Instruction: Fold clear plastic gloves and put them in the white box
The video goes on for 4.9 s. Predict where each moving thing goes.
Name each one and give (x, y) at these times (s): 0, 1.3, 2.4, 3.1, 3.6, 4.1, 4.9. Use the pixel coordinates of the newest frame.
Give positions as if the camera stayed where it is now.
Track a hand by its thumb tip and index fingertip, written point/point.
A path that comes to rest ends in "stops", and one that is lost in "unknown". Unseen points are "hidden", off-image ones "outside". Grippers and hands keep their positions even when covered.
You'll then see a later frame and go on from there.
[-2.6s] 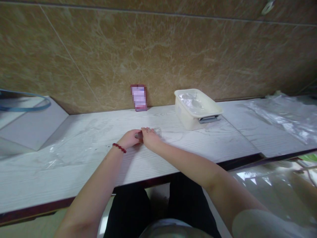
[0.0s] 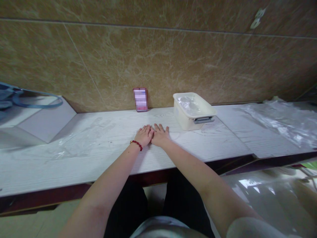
clear plastic glove: hidden (147, 133) (150, 128) (149, 129) (151, 128) (173, 134) (194, 98)
left hand: (152, 131)/(150, 126) (141, 133)/(138, 132) (143, 126)/(143, 126) (142, 129)/(139, 123) (143, 128)/(143, 124) (166, 132)/(164, 132) (186, 95)/(184, 93)
right hand: (151, 135)/(151, 126) (153, 133)/(158, 125) (161, 122)/(157, 125) (157, 127)/(160, 119) (158, 128)/(160, 121) (184, 134)/(183, 127) (207, 97)/(206, 91)

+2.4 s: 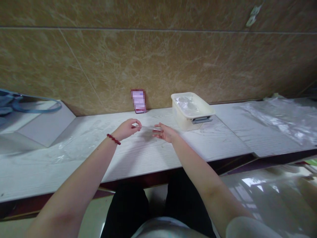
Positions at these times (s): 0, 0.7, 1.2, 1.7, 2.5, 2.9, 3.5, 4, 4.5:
clear plastic glove: (148, 130) (148, 130) (149, 129) (171, 134) (191, 98) (190, 96) (191, 100) stops
left hand: (141, 128)/(141, 127) (140, 130)/(137, 124) (141, 129)/(141, 126) (163, 134)/(161, 133) (183, 95)/(181, 94) (183, 92)/(183, 88) (183, 102)/(184, 103) (182, 106)/(183, 106) (185, 111)/(183, 108)
right hand: (159, 123)/(155, 126) (155, 129)/(158, 120) (156, 129)/(158, 122) (181, 135)/(181, 128) (204, 97)/(203, 90) (201, 93)/(200, 87) (200, 103)/(198, 97) stops

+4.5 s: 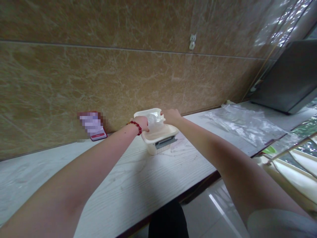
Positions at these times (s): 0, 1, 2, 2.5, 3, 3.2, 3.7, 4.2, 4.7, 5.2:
clear plastic glove: (155, 120) (154, 121) (152, 121) (154, 123) (154, 122) (155, 122) (156, 120) (155, 120) (149, 124) (149, 124)
right hand: (165, 122)/(161, 116) (160, 128)/(159, 125) (158, 131)/(154, 126) (161, 127)/(161, 125) (164, 127)/(162, 124) (165, 126)/(164, 124) (166, 120)/(165, 119) (164, 125)/(163, 124) (164, 119)/(164, 120) (146, 126)/(147, 126)

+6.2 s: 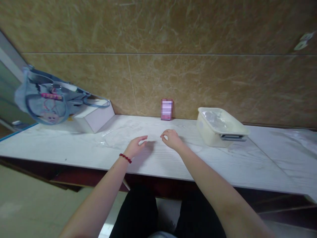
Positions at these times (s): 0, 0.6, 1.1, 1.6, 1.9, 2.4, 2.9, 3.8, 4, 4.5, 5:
clear plastic glove: (118, 137) (118, 137) (118, 137) (119, 135) (123, 135) (134, 140) (140, 142) (152, 139) (155, 132) (160, 124) (166, 101)
left hand: (146, 142)/(148, 138) (107, 146)/(107, 141) (115, 147)/(115, 141) (115, 136)/(114, 137) (121, 135)/(120, 137) (140, 145)/(140, 146) (148, 153)/(148, 153) (147, 135)/(147, 138) (151, 121)/(150, 124) (156, 109)/(155, 110) (161, 91)/(159, 92)
right hand: (163, 137)/(161, 138) (162, 137)/(159, 137) (164, 136)/(161, 137) (164, 136)/(161, 137) (163, 137)/(161, 137) (150, 151)/(148, 140) (150, 151)/(147, 150) (165, 135)/(164, 135) (167, 120)/(167, 120) (172, 109)/(172, 109) (180, 94)/(178, 93)

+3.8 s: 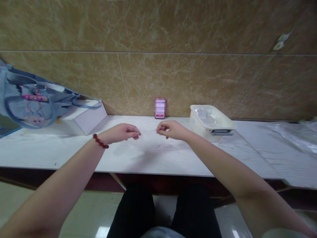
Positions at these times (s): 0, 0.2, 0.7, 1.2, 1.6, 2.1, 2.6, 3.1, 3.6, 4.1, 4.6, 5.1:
clear plastic glove: (146, 138) (150, 130) (155, 123) (160, 100) (160, 104) (160, 103) (161, 124) (162, 134) (161, 138) (160, 138) (160, 135) (160, 135)
left hand: (140, 134)/(140, 137) (143, 120)/(143, 123) (149, 108)/(149, 109) (152, 90)/(151, 91) (155, 97)/(154, 97) (152, 94)/(152, 92) (153, 131)/(154, 130) (153, 147)/(156, 145) (152, 153)/(155, 151) (150, 155)/(153, 153) (168, 160)/(176, 152) (165, 164)/(172, 151)
right hand: (158, 133)/(157, 133) (160, 118)/(159, 118) (164, 107)/(164, 107) (171, 92)/(170, 91) (170, 93)/(169, 93) (173, 95)/(171, 94) (171, 131)/(169, 131) (173, 145)/(172, 146) (173, 152)/(172, 152) (175, 157)/(172, 156) (171, 139)/(166, 134) (165, 146)/(160, 138)

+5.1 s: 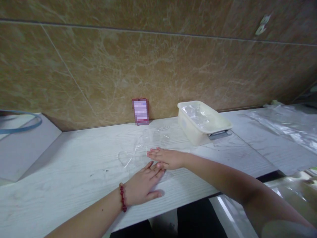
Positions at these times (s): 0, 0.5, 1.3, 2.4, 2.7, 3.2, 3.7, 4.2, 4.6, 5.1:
right hand: (156, 166)/(147, 156) (156, 170)/(147, 155) (156, 148)/(151, 139) (152, 146)/(147, 137) (152, 149)/(148, 138) (153, 135)/(151, 127) (154, 127)/(157, 121) (152, 128)/(156, 121) (154, 125)/(156, 120) (144, 154)/(148, 140)

